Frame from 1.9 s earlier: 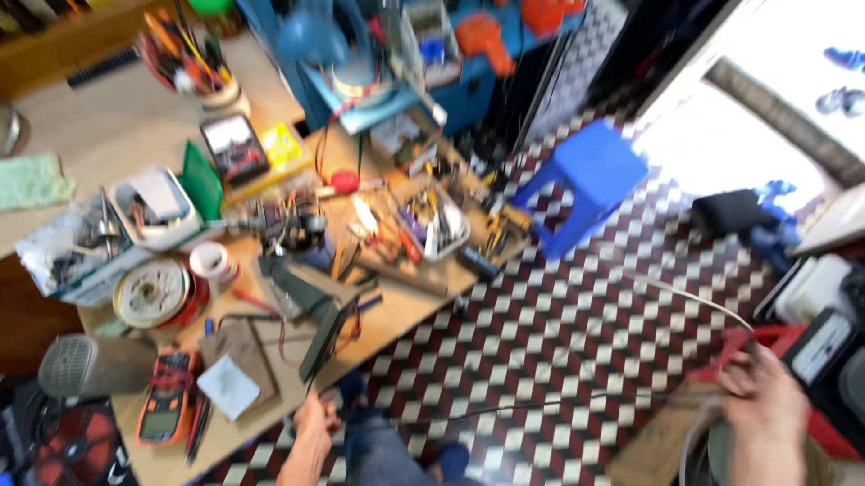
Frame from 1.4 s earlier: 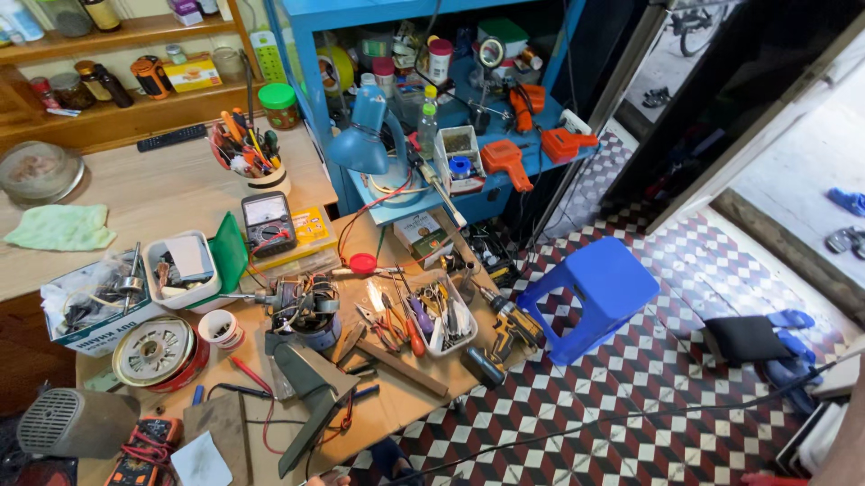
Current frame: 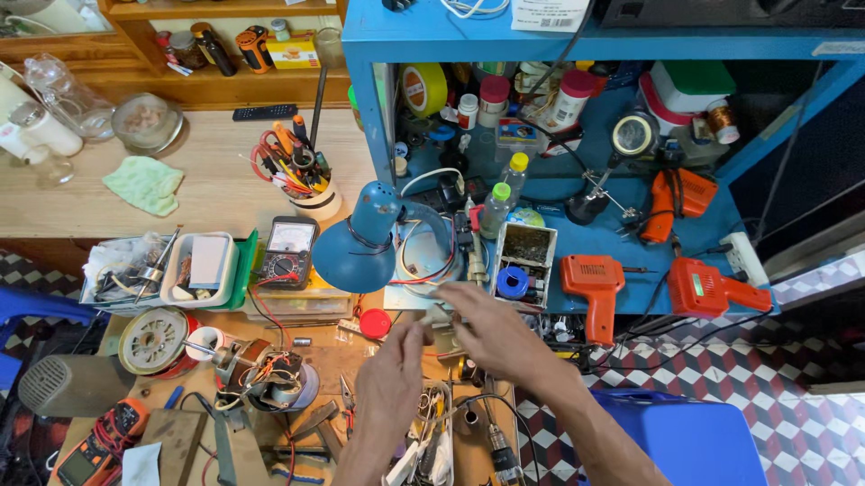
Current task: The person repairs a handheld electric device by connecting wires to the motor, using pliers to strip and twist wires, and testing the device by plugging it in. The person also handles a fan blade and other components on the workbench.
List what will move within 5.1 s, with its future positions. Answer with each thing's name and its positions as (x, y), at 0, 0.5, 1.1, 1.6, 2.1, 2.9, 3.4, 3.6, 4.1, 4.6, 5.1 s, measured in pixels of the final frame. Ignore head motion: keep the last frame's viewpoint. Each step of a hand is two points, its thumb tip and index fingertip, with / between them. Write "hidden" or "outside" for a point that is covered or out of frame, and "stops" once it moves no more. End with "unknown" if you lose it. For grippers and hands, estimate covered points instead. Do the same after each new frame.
grey fan body with exposed motor: (243, 429) (243, 429) (243, 429) (243, 429) (243, 429) (243, 429) (243, 429) (243, 429) (243, 429) (260, 440) (303, 463)
black power cord with white plug end: (487, 397) (414, 356) (402, 216) (418, 226) (437, 230) (441, 248) (440, 263) (423, 265) (428, 368) outside outside
left hand: (408, 334)/(415, 343) (364, 232)/(363, 220) (383, 207)/(389, 217) (381, 202)/(394, 228) (385, 219)/(399, 216) (399, 265)/(401, 255) (398, 277)/(399, 264) (391, 290)/(387, 273) outside outside outside
right hand: (460, 315)/(448, 289) (451, 204)/(466, 194) (454, 204)/(470, 192) (401, 204)/(387, 191) (435, 184)/(434, 169) (439, 200)/(441, 201) (437, 214)/(444, 217) unknown

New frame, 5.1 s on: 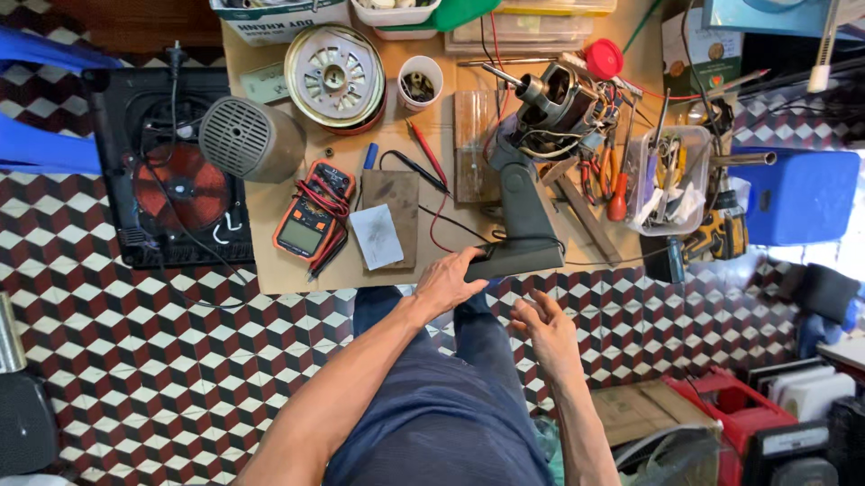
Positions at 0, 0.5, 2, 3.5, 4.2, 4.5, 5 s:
right hand: (522, 302)/(533, 291) (536, 259)/(568, 240) stops

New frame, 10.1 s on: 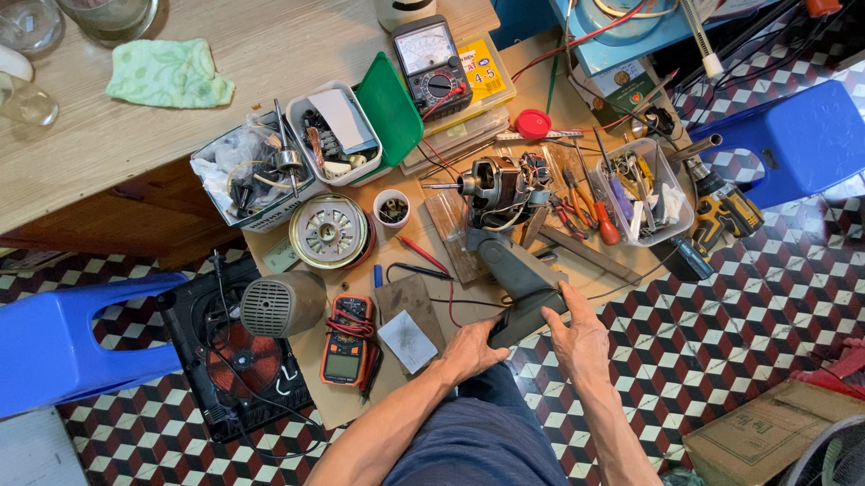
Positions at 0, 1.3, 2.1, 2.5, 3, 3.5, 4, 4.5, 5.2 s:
left hand: (505, 352)/(502, 316) (512, 359)/(495, 333) (509, 356)/(499, 334) (509, 356)/(490, 326) (509, 356)/(498, 333) (510, 359)/(499, 338) (509, 359)/(500, 336) (506, 356)/(499, 335) (502, 354)/(494, 330)

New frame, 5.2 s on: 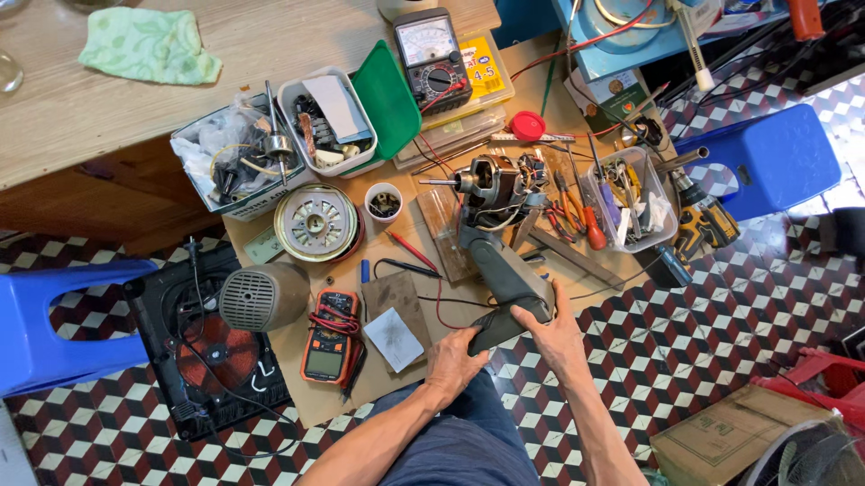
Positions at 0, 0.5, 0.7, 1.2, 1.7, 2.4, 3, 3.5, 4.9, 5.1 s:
grey fan body with exposed motor: (489, 257) (491, 257) (498, 257) (504, 257) (495, 253) (493, 252) (492, 252) (493, 250) (499, 247) (504, 246)
left hand: (485, 352)/(478, 328) (490, 355)/(483, 331) (502, 365)/(497, 342) (521, 380)/(509, 358) (516, 381)/(498, 358) (512, 382)/(495, 354) (506, 385)/(499, 356) (509, 391)/(497, 355) (514, 390)/(498, 345) (520, 387)/(502, 344)
right hand: (515, 312)/(556, 282) (520, 306)/(553, 279) (535, 299)/(570, 279) (557, 279)/(568, 274) (556, 273)/(537, 281) (553, 283)/(552, 274) (555, 279)/(548, 275) (554, 276)/(548, 272) (565, 273)/(542, 279) (566, 269)/(541, 275)

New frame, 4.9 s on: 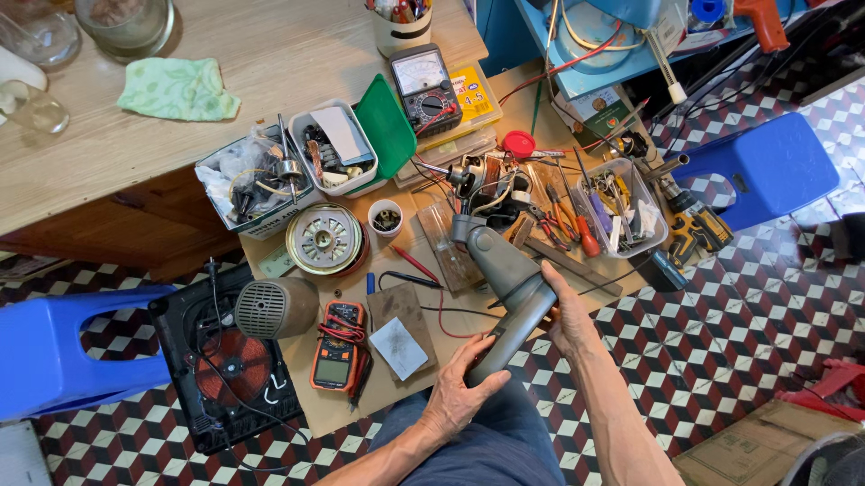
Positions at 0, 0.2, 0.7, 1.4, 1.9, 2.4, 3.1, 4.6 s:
grey fan body with exposed motor: (488, 247) (492, 246) (496, 236) (493, 239) (494, 241) (488, 240) (486, 246) (498, 267)
left hand: (505, 377)/(491, 338) (511, 373)/(495, 337) (517, 352)/(497, 328) (524, 353)/(502, 333) (529, 357)/(503, 334) (485, 279)/(461, 269) (490, 254)/(478, 260) (493, 352)/(496, 369)
right hand: (550, 268)/(533, 279) (551, 265)/(531, 275) (547, 250)/(522, 266) (546, 250)/(520, 266) (548, 253)/(519, 264) (547, 252)/(518, 265) (544, 259)/(522, 267) (548, 270)/(523, 281)

